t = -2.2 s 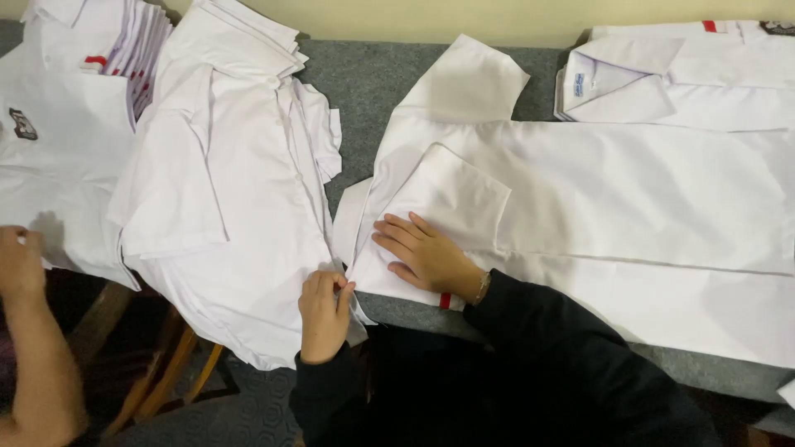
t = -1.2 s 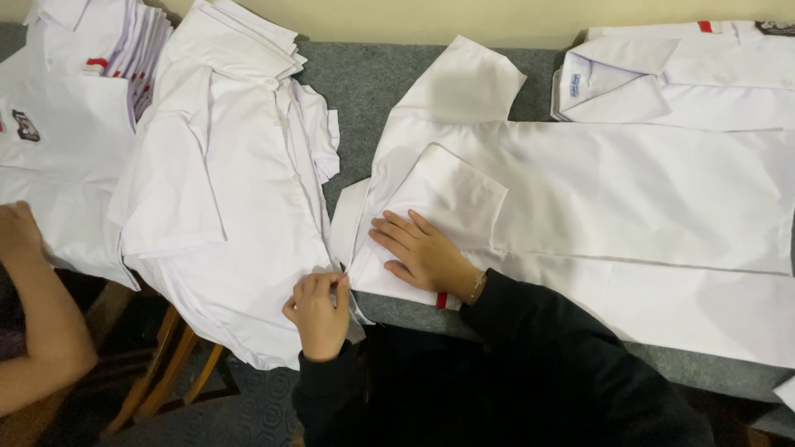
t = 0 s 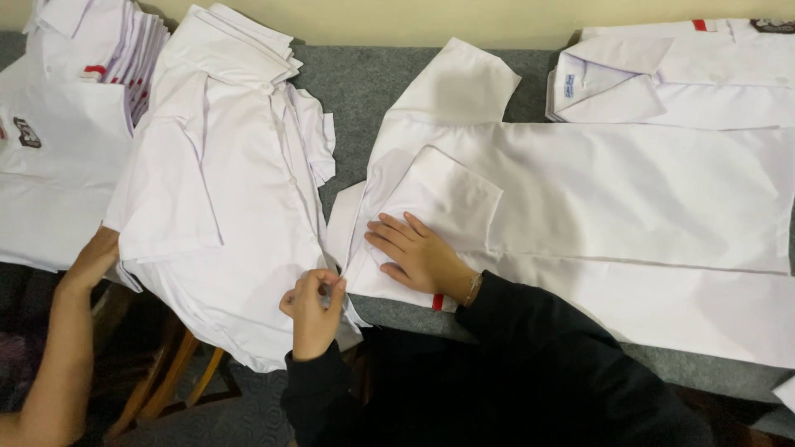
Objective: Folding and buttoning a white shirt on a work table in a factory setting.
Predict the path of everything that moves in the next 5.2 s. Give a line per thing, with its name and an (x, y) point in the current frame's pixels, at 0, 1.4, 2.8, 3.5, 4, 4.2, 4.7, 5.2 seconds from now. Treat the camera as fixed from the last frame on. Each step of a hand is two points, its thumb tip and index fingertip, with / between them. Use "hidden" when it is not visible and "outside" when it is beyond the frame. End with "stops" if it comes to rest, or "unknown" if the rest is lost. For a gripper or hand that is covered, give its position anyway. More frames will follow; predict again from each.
white short-sleeved shirt: (559, 223) (555, 226) (545, 225) (539, 222) (543, 221) stops
left hand: (345, 280)/(335, 281) (398, 275)/(400, 270) (438, 273)/(425, 237) (422, 252)/(387, 221) (429, 257)/(384, 222) (428, 257)/(382, 221) (451, 243)/(429, 207) (449, 245)/(432, 205)
right hand: (380, 269)/(367, 238) (393, 246)/(380, 215) (442, 145)/(449, 138) (393, 225)/(380, 216) (408, 211)/(401, 172) (409, 198)/(404, 156) (438, 230)/(429, 191) (496, 239)/(494, 192)

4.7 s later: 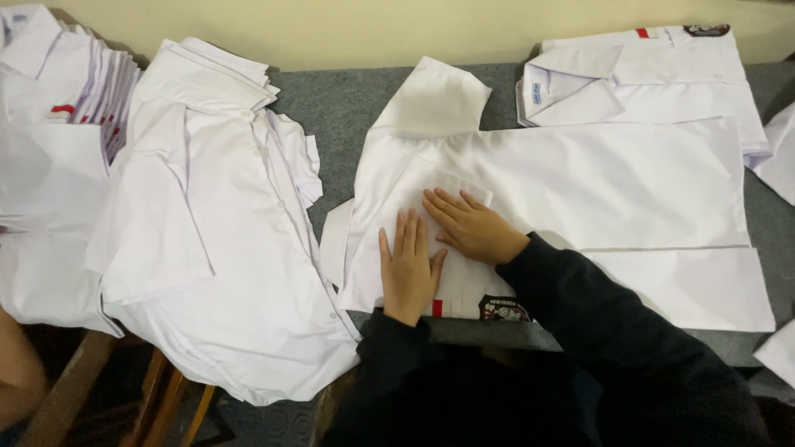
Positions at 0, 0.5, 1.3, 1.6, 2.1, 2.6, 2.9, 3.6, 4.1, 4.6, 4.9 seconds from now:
left hand: (449, 248)/(423, 216) (447, 251)/(426, 214) (485, 283)/(492, 254) (485, 285)/(493, 252) (466, 270)/(464, 230) (391, 185)/(386, 181) (403, 189)/(396, 176) (378, 235)/(367, 222) (374, 256)/(362, 239) (376, 263)/(363, 243) (370, 251)/(359, 235)
right hand: (434, 238)/(422, 201) (490, 241)/(484, 196) (594, 302)/(595, 257) (678, 280)/(699, 241) (706, 281)/(713, 236) (521, 208)/(519, 189) (477, 206)/(490, 186) (471, 288)/(467, 286) (462, 300)/(469, 299) (463, 303)/(467, 302) (467, 289)/(466, 280)

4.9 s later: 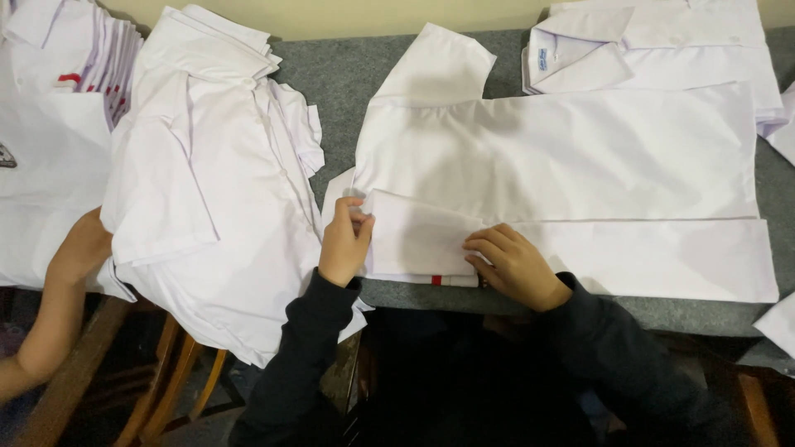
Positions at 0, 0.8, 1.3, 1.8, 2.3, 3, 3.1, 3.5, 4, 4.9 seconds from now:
left hand: (371, 220)/(360, 204) (414, 238)/(405, 202) (416, 240)/(386, 196) (425, 240)/(420, 203) (431, 246)/(422, 207) (433, 248)/(423, 207) (434, 249)/(423, 207) (436, 244)/(426, 204) (343, 215)/(348, 180) (357, 266)/(346, 275)
right hand: (466, 257)/(465, 248) (426, 257)/(435, 214) (428, 256)/(442, 211) (501, 251)/(496, 232) (501, 265)/(488, 228) (567, 263)/(579, 219) (608, 261)/(621, 217) (687, 245)/(716, 210) outside (761, 272)/(774, 293)

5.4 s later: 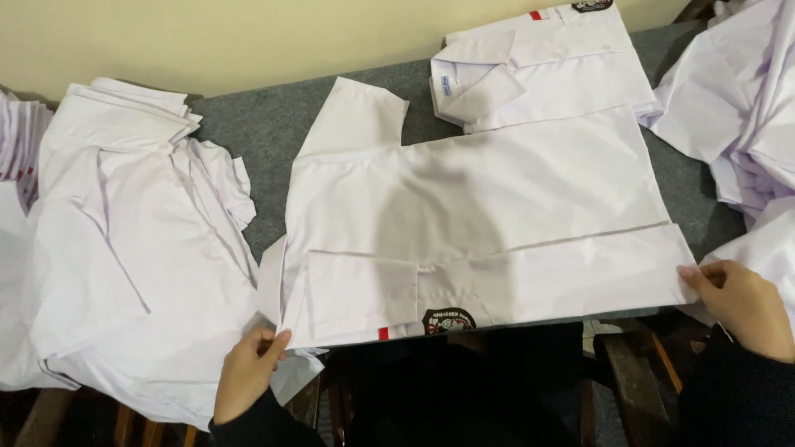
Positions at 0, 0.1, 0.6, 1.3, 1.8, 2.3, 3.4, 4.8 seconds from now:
left hand: (286, 329)/(284, 354) (288, 331)/(286, 350) (268, 210)/(267, 228) (288, 199)/(279, 203) (284, 199)/(280, 200) (293, 162)/(286, 175) (283, 176)/(286, 179) (289, 220)/(280, 217)
right hand: (686, 267)/(700, 282) (679, 268)/(694, 284) (657, 157)/(658, 158) (628, 122)/(640, 125) (628, 117)/(644, 123) (630, 102)/(638, 107) (634, 115)/(644, 115) (631, 126)/(629, 136)

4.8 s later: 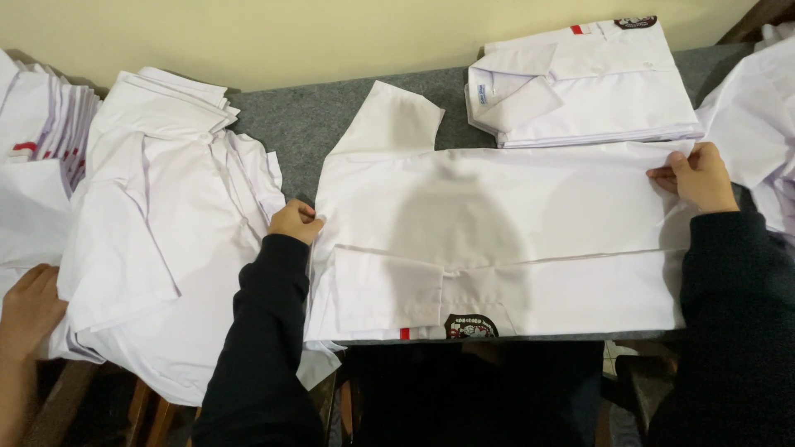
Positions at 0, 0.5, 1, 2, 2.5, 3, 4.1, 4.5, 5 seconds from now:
white short-sleeved shirt: (499, 242) (498, 242) (501, 242) (503, 249) (508, 270) stops
left hand: (320, 220)/(311, 217) (317, 213)/(310, 211) (324, 209)/(316, 206) (313, 208)/(309, 208) (308, 259)/(311, 261) (311, 261)/(318, 250) (316, 225)/(303, 228) (320, 233)/(308, 227) (373, 205)/(369, 196)
right hand: (673, 150)/(669, 160) (672, 150)/(675, 158) (675, 148)/(675, 156) (716, 174)/(710, 170) (729, 234)/(711, 231) (716, 254)/(696, 235) (700, 182)/(706, 183) (692, 173)/(702, 181) (675, 180)/(690, 181)

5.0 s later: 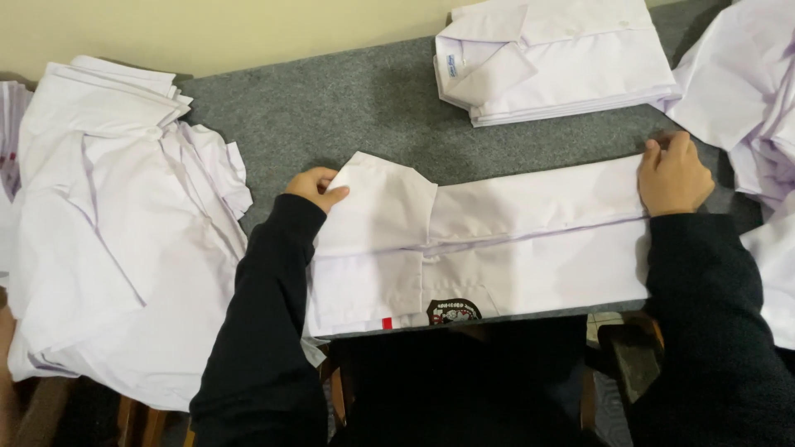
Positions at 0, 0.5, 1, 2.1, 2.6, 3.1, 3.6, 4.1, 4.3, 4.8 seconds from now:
white short-sleeved shirt: (487, 247) (483, 248) (483, 247) (482, 245) (483, 245) (484, 246) (478, 249) (478, 248) (477, 248) (469, 220)
left hand: (345, 191)/(340, 182) (302, 329)/(313, 309) (284, 213)/(276, 240) (279, 219)/(286, 208) (285, 215)/(285, 212) (288, 218)/(286, 213) (282, 215)/(285, 213) (277, 215)/(283, 209) (278, 217)/(284, 205) (263, 185)/(272, 179)
right hand: (653, 144)/(668, 144) (667, 146)/(681, 140) (659, 162)/(675, 151) (668, 133)/(686, 122) (678, 136)/(671, 128) (668, 135)/(667, 139) (661, 145)/(669, 137) (665, 139)/(668, 136) (646, 145)/(647, 133) (640, 119)/(648, 120)

